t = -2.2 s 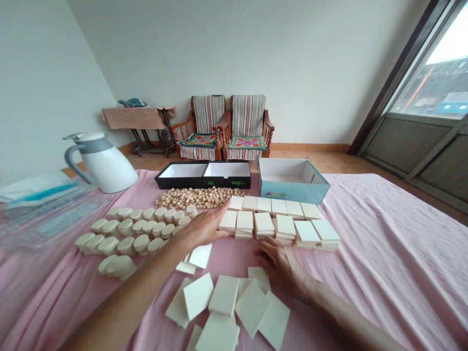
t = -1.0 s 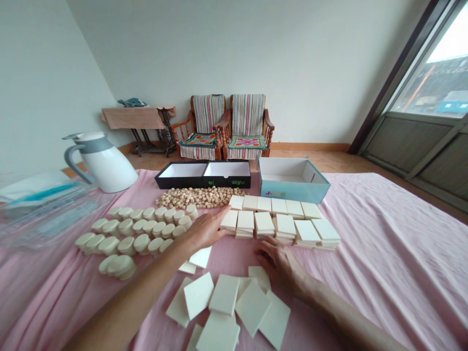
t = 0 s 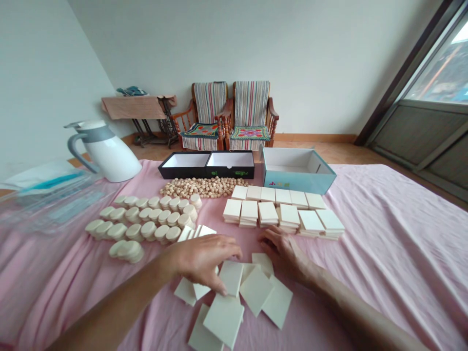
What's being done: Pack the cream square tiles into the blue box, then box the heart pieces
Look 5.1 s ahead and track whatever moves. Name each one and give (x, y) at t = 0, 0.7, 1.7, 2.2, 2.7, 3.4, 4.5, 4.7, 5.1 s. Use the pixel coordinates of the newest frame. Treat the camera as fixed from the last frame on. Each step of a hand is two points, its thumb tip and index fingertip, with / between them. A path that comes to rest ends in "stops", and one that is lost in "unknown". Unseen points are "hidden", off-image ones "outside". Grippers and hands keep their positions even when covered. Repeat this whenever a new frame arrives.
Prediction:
cream square tile: (230, 278) (233, 243) (232, 208) (232, 208) hidden hidden hidden hidden hidden
cream square tile: (257, 290) (257, 290) (257, 290) (261, 286) (234, 200) (233, 205) stops
cream square tile: (246, 271) (246, 271) (246, 271) (246, 271) (246, 271) (253, 279) (251, 236) stops
cream square tile: (203, 288) (203, 288) (203, 288) (203, 288) (203, 288) (203, 288) (203, 288) (213, 267) (226, 242)
cream square tile: (224, 318) (224, 318) (224, 318) (224, 318) (224, 318) (224, 318) (214, 347) (208, 316) (230, 286)
left hand: (224, 298)/(240, 266) (229, 259)/(244, 236) (238, 277)/(260, 266) (252, 300)/(265, 278) (229, 209)/(236, 192) (256, 296)/(261, 270) (220, 212)/(221, 214) (213, 207)/(214, 209) (200, 210)/(201, 209)
right hand: (263, 242)/(260, 247) (263, 242)/(260, 247) (263, 242)/(261, 250) (264, 241)/(261, 249) (264, 241)/(261, 249) (263, 241)/(261, 248) outside/(194, 339) (219, 345)/(206, 318) (255, 253)/(242, 242)

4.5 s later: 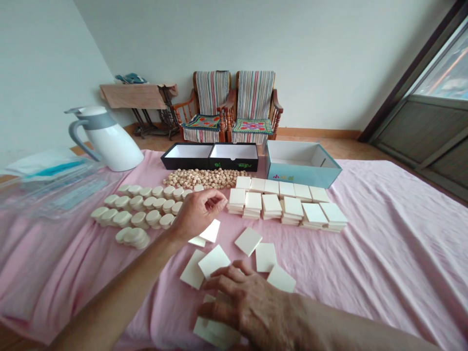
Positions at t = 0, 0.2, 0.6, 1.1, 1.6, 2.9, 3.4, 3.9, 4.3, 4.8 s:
cream square tile: (214, 261) (218, 254) (229, 232) stops
cream square tile: (265, 257) (265, 257) (265, 257) (265, 257) (265, 257) (270, 261) (293, 242) (288, 242) stops
cream square tile: hidden hidden (249, 237) (254, 235) (256, 248) (270, 255) (293, 237) (253, 205) (234, 203) (236, 202)
cream square tile: (219, 327) (214, 299) (234, 272) stops
left hand: (225, 202)/(226, 204) (218, 197)/(218, 199) (204, 200)/(206, 199) (202, 203)/(205, 201) (217, 213)/(219, 214) (232, 227)/(234, 229) (226, 226)/(229, 226) (218, 222)/(222, 220) (214, 221)/(219, 221) (214, 220)/(217, 220)
right hand: outside/(201, 319) (224, 325)/(211, 301) (259, 242)/(246, 232) (260, 236)/(255, 233) (265, 264)/(247, 239) (268, 268)/(269, 253) (305, 249)/(290, 229) (254, 218)/(247, 202) (234, 207)/(230, 192) (241, 210)/(233, 190)

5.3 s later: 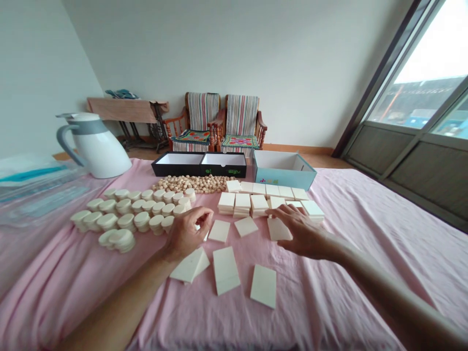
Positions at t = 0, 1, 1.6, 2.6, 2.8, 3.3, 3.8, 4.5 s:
cream square tile: (246, 226) (246, 226) (246, 226) (243, 230) (265, 222) (278, 226) stops
cream square tile: (279, 229) (231, 186) (271, 219) (283, 227) hidden hidden hidden hidden
right hand: (281, 240)/(268, 216) (234, 192)/(228, 182) (272, 228)/(262, 211) (239, 234)/(248, 226) (262, 228)/(265, 220) (279, 233)/(269, 221) (272, 234)/(269, 237) (286, 242)/(280, 247)

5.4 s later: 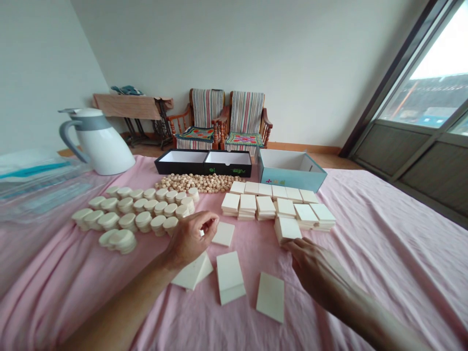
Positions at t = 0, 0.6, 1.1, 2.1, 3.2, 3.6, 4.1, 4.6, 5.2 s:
cream square tile: (271, 296) (273, 294) (270, 201) (265, 202) stops
cream square tile: (230, 271) (230, 271) (230, 271) (228, 272) (237, 245) (239, 244) (238, 245) (262, 228) (287, 225)
left hand: (216, 222)/(218, 225) (216, 223)/(218, 224) (216, 221)/(218, 224) (215, 221)/(217, 222) (235, 259)/(240, 230) (234, 258)/(240, 231) (232, 259)/(240, 235) (227, 233)/(228, 215) (214, 219)/(216, 211)
right hand: (300, 257)/(286, 262) (278, 313)/(263, 281) (270, 209)/(263, 195) (232, 293)/(223, 263) (241, 258)/(236, 234) (245, 260)/(237, 229) (247, 262)/(236, 229) (270, 243)/(259, 218) (272, 252)/(258, 235)

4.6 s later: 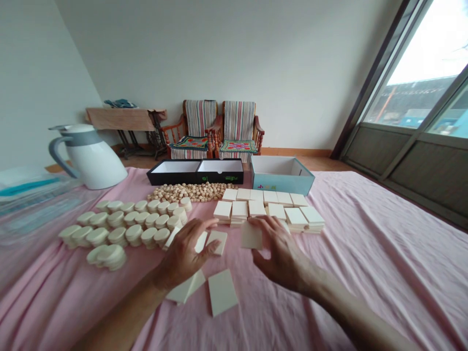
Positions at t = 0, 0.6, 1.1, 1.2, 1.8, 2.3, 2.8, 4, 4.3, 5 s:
cream square tile: (216, 243) (216, 243) (216, 243) (216, 243) (216, 243) (216, 243) (216, 243) (252, 237) (252, 238) hidden
cream square tile: (252, 235) (276, 230) stops
cream square tile: (222, 292) (222, 292) (235, 267) (256, 240) (272, 206) (260, 221) (253, 238) hidden hidden hidden
cream square tile: hidden (194, 241) (194, 241) (194, 241) (194, 241) (194, 241) (194, 241) (194, 241) (194, 241) (229, 235)
left hand: (218, 242)/(218, 224) (204, 228)/(206, 220) (202, 228)/(205, 222) (202, 228)/(205, 223) (202, 228)/(205, 225) (202, 228)/(204, 226) (201, 227)/(204, 226) (179, 218)/(182, 213) (179, 218)/(182, 213) (184, 219)/(187, 217)
right hand: (260, 250)/(248, 225) (262, 258)/(248, 242) (246, 281)/(232, 254) (263, 253)/(253, 229) (274, 213)/(271, 198) (265, 231)/(259, 214) (260, 246)/(250, 232) (251, 242)/(245, 229) (203, 256)/(200, 233) (228, 246)/(224, 225)

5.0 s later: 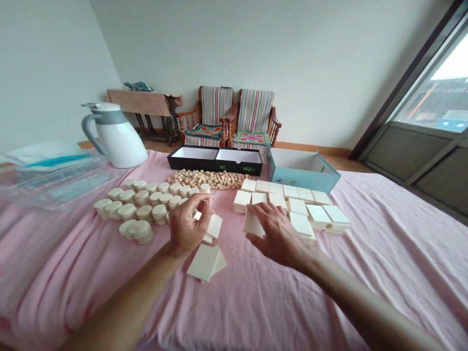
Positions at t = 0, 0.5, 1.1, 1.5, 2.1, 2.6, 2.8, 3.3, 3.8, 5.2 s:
cream square tile: (254, 223) (277, 229) (278, 230) (279, 230) (279, 228) (279, 228) (279, 228) (279, 228) hidden hidden
cream square tile: (214, 226) (214, 226) (214, 226) (214, 226) (217, 229) (229, 223) (231, 228) (229, 228) (281, 227) hidden
cream square tile: hidden hidden hidden hidden hidden hidden hidden hidden (208, 227) (283, 224)
left hand: (211, 202)/(213, 201) (244, 226)/(252, 215) (260, 241)/(274, 226) (270, 237)/(276, 234) (216, 238)/(225, 219) (227, 223)/(238, 213) (222, 233)/(237, 222) (223, 235)/(235, 221) (271, 236)/(284, 218) (283, 240)/(292, 217)
right hand: (250, 233)/(247, 212) (294, 208)/(289, 203) (302, 209)/(295, 209) (300, 210)/(294, 210) (300, 211)/(294, 210) (298, 211)/(292, 212) (298, 213)/(291, 214) (295, 216)/(288, 216) (296, 213)/(291, 216) (299, 212)/(292, 214)

